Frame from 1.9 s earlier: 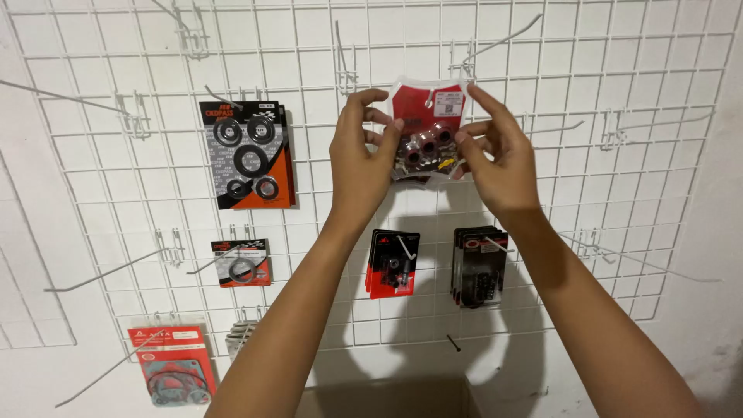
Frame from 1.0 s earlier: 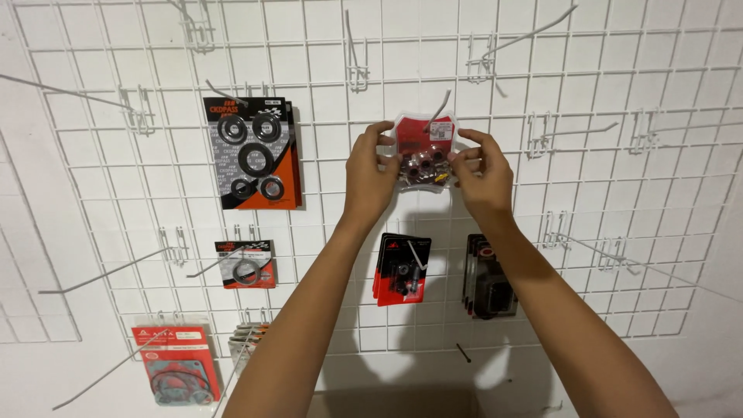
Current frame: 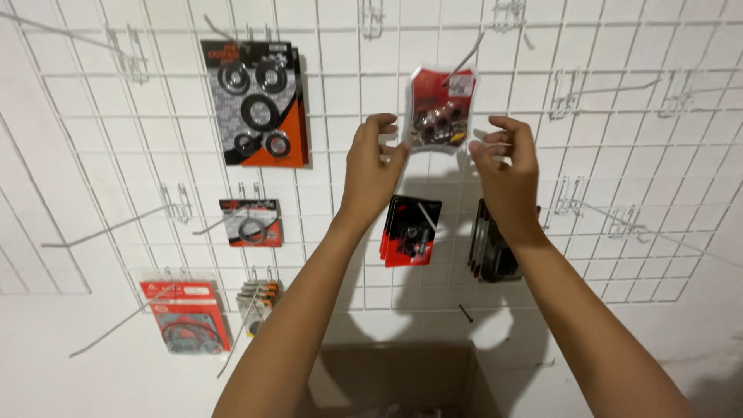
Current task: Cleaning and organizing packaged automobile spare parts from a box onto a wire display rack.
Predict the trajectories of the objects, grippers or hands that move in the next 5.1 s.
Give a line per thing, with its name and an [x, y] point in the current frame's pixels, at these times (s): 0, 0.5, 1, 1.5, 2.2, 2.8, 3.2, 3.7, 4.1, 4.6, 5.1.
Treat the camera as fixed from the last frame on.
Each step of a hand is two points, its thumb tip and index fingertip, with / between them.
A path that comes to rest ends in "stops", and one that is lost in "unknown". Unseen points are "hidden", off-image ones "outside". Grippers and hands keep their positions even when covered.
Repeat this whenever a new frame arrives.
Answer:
grey and yellow cleaning cloth: hidden outside outside [391, 398] [408, 405] [408, 415] outside outside outside [400, 365] [387, 378]
red blister pack of pink roller weights: hidden hidden hidden hidden hidden hidden hidden hidden outside [379, 394] [375, 398]
left hand: [407, 142]/[394, 117] [390, 343]/[383, 329] outside [405, 379]/[381, 388] outside outside outside outside outside [363, 349]/[366, 353] [363, 344]/[378, 359]
right hand: [472, 143]/[492, 120] [421, 336]/[429, 328] outside [393, 384]/[415, 377] [413, 386]/[426, 395] [407, 398]/[423, 406] [410, 402]/[424, 409] [407, 409]/[421, 410] [407, 409]/[426, 410] [409, 379]/[413, 355] [417, 387]/[395, 373]

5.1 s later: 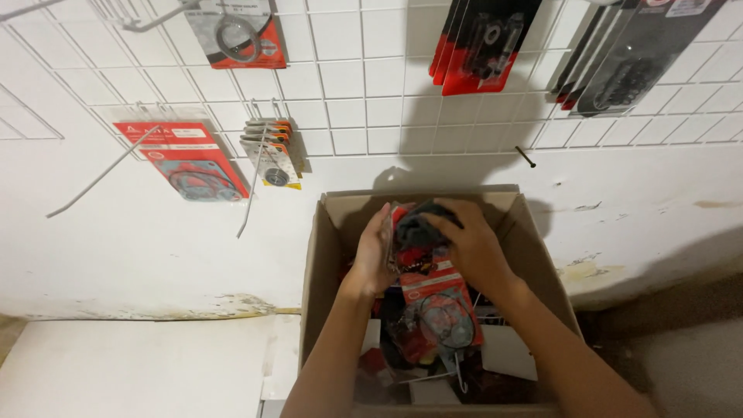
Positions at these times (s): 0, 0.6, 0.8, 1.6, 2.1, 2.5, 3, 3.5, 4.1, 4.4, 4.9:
grey and yellow cleaning cloth: [425, 226] [416, 217] [422, 203] [426, 222] [418, 232] [427, 215] [437, 215] [420, 227] [435, 216] [442, 211] [422, 244]
red blister pack of pink roller weights: [402, 238] [420, 214] [417, 227] [415, 226] [411, 228] [420, 244] [422, 244] [417, 262] [422, 246] [420, 241] [414, 235]
left hand: [390, 184]/[404, 196] [398, 177]/[419, 192] [391, 177]/[408, 182] [400, 192]/[412, 193] [394, 196]/[419, 204] [400, 202]/[424, 206] [406, 188]/[416, 197] [409, 211]/[431, 204] [406, 205]/[426, 206] [400, 194]/[418, 207] [390, 208]/[418, 222]
right hand: [450, 228]/[426, 214] [431, 234]/[401, 202] [450, 224]/[431, 192] [440, 232]/[421, 226] [432, 242]/[408, 238] [453, 231]/[429, 218] [455, 244]/[440, 216] [436, 251]/[411, 228] [455, 243]/[441, 216] [466, 232]/[447, 209] [424, 261]/[404, 262]

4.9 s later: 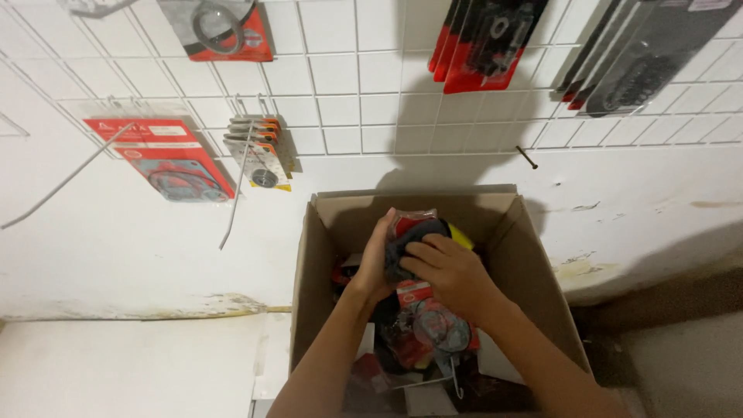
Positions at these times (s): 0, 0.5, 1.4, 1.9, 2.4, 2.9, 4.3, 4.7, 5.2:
grey and yellow cleaning cloth: [420, 242] [437, 221] [422, 236] [440, 224] [435, 225] [421, 238] [444, 217] [441, 218] [429, 219]
red blister pack of pink roller weights: [411, 232] [413, 241] [383, 221] [394, 227] [407, 237] [409, 228] [419, 245] [424, 246] [422, 253]
left hand: [386, 205]/[415, 218] [399, 186]/[410, 199] [349, 180]/[390, 186] [363, 189]/[401, 205] [375, 187]/[422, 207] [387, 199]/[418, 212] [410, 205]/[421, 214] [417, 206]/[422, 217] [407, 194]/[414, 212]
right hand: [422, 260]/[402, 260] [460, 231]/[433, 224] [408, 261]/[402, 255] [446, 236]/[428, 231] [455, 241]/[437, 222] [429, 251]/[401, 250] [469, 238]/[448, 211] [465, 239]/[445, 215] [452, 241]/[430, 219]

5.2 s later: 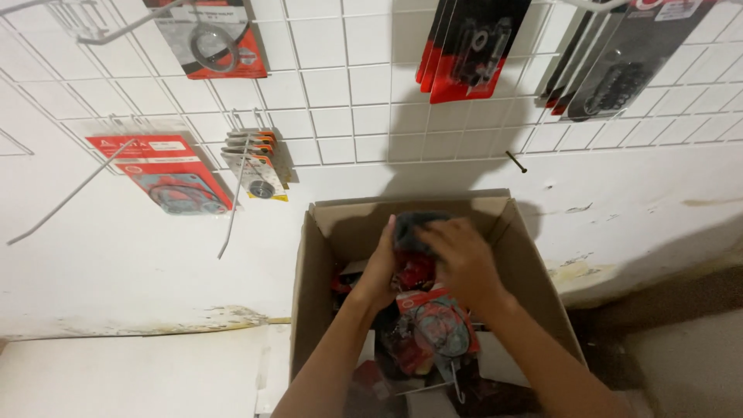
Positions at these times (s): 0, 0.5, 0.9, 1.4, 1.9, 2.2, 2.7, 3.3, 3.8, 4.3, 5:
grey and yellow cleaning cloth: [419, 231] [426, 236] [409, 252] [415, 241] [429, 234] [409, 251] [412, 244] [421, 246] [412, 252] [422, 243] [423, 253]
red blister pack of pink roller weights: [413, 265] [406, 255] [405, 243] [407, 269] [409, 278] [409, 279] [409, 280] [373, 242] [376, 244] [381, 241] [385, 243]
left hand: [396, 208]/[405, 225] [385, 215]/[408, 227] [383, 208]/[401, 220] [385, 222]/[410, 230] [401, 231]/[423, 257] [389, 224]/[415, 230] [396, 231]/[421, 238] [337, 219]/[365, 202] [344, 225]/[366, 211] [337, 215]/[375, 200] [362, 213]/[376, 225]
right hand: [443, 253]/[420, 231] [434, 261]/[420, 240] [422, 269]/[398, 264] [434, 259]/[410, 242] [420, 250]/[406, 251] [414, 261]/[396, 265] [422, 245]/[404, 249] [416, 267]/[405, 270] [397, 283]/[391, 283] [434, 253]/[418, 261] [440, 256]/[417, 264]

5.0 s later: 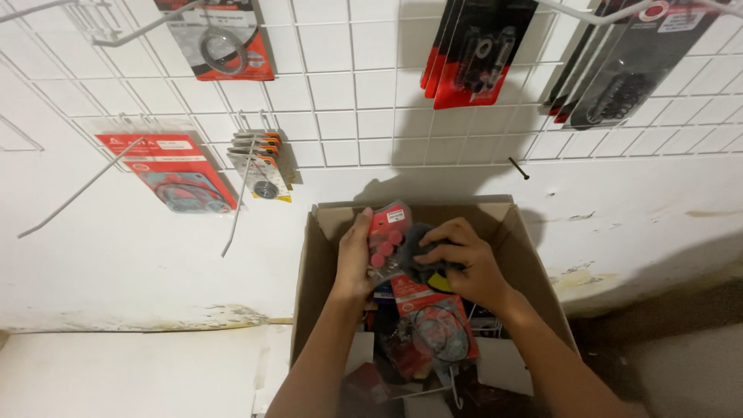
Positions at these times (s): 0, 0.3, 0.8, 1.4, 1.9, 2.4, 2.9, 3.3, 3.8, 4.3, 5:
grey and yellow cleaning cloth: [427, 252] [436, 239] [433, 241] [428, 232] [420, 235] [439, 228] [442, 226] [445, 229] [466, 229] [452, 241] [429, 262]
red blister pack of pink roller weights: [389, 242] [404, 254] [404, 247] [413, 253] [419, 268] [422, 257] [422, 256] [423, 257] [421, 245] [414, 246] [400, 258]
left hand: [367, 211]/[381, 223] [393, 218]/[403, 231] [380, 215]/[391, 227] [419, 250]/[415, 237] [422, 259]/[415, 256] [426, 251]/[418, 247] [426, 250]/[421, 247] [428, 251]/[423, 244] [431, 239]/[424, 233] [424, 237]/[420, 232] [397, 224]/[405, 226]
right hand: [445, 256]/[421, 263] [459, 246]/[433, 241] [451, 249]/[431, 245] [445, 244]/[426, 229] [442, 252]/[414, 236] [459, 241]/[434, 228] [460, 236]/[434, 226] [469, 241]/[441, 224] [467, 226]/[466, 202] [449, 226]/[447, 220] [430, 240]/[426, 225]

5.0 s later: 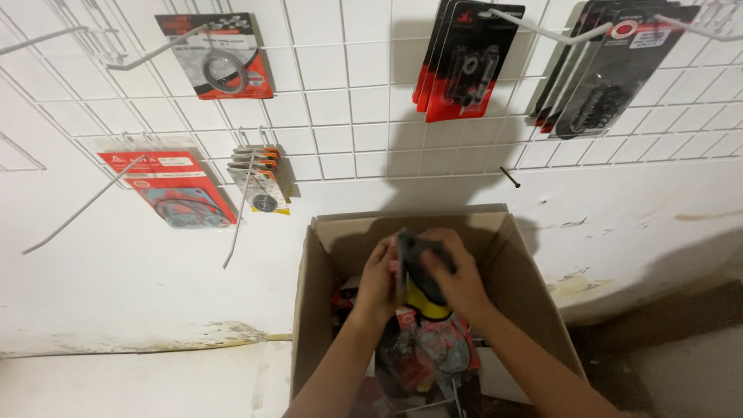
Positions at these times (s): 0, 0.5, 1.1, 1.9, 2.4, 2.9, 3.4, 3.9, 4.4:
grey and yellow cleaning cloth: [425, 273] [418, 258] [403, 277] [426, 244] [459, 303] [461, 299] [456, 284] [457, 245] [415, 253]
red blister pack of pink roller weights: [397, 269] [408, 263] [398, 252] [407, 258] [403, 239] [411, 244] [400, 244] [397, 244] [413, 258]
left hand: [394, 236]/[402, 238] [393, 227]/[420, 233] [370, 218]/[400, 223] [400, 230]/[426, 244] [403, 245]/[394, 222] [415, 248]/[403, 218] [396, 231]/[392, 217] [390, 233]/[380, 215] [388, 228]/[420, 228]
right hand: [425, 251]/[421, 237] [416, 269]/[409, 251] [405, 293]/[379, 283] [440, 259]/[430, 241] [420, 247]/[427, 234] [421, 251]/[427, 238] [424, 242]/[432, 229] [453, 219]/[474, 205] [431, 274]/[420, 246]

